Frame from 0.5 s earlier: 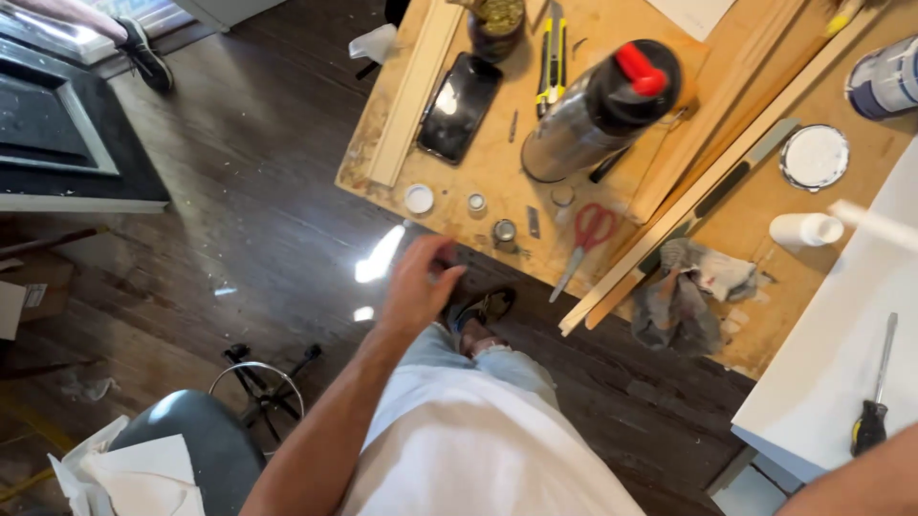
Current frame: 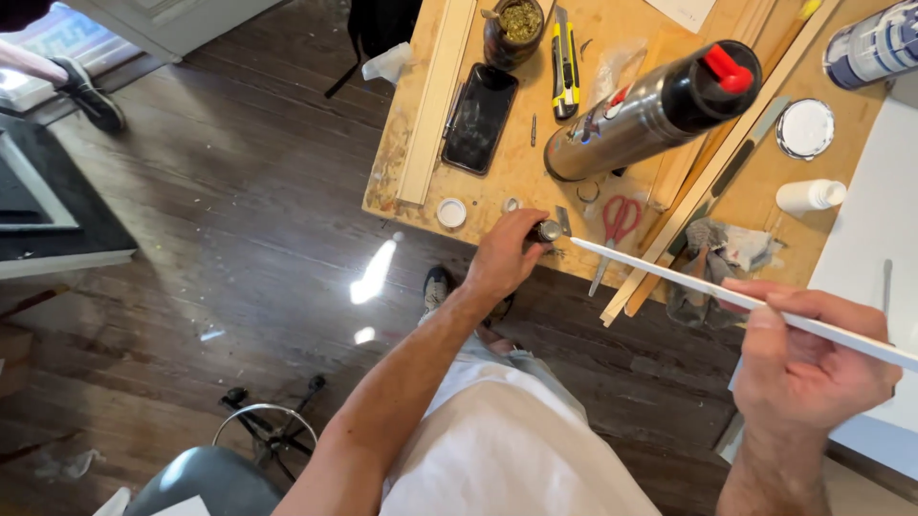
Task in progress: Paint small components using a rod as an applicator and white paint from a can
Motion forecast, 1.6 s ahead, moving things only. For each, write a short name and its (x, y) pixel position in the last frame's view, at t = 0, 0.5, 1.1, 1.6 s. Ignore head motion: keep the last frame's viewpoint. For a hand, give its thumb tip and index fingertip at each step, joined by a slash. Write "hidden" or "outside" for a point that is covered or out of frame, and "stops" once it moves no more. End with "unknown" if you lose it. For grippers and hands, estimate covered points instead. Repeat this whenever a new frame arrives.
long thin white rod: (753, 304) (770, 294) (868, 294) outside
left hand: (547, 246)/(546, 214) (544, 249)/(544, 212) (521, 256)/(515, 231) (508, 258)/(503, 235)
right hand: (770, 300)/(783, 305) (832, 311)/(848, 301) outside outside

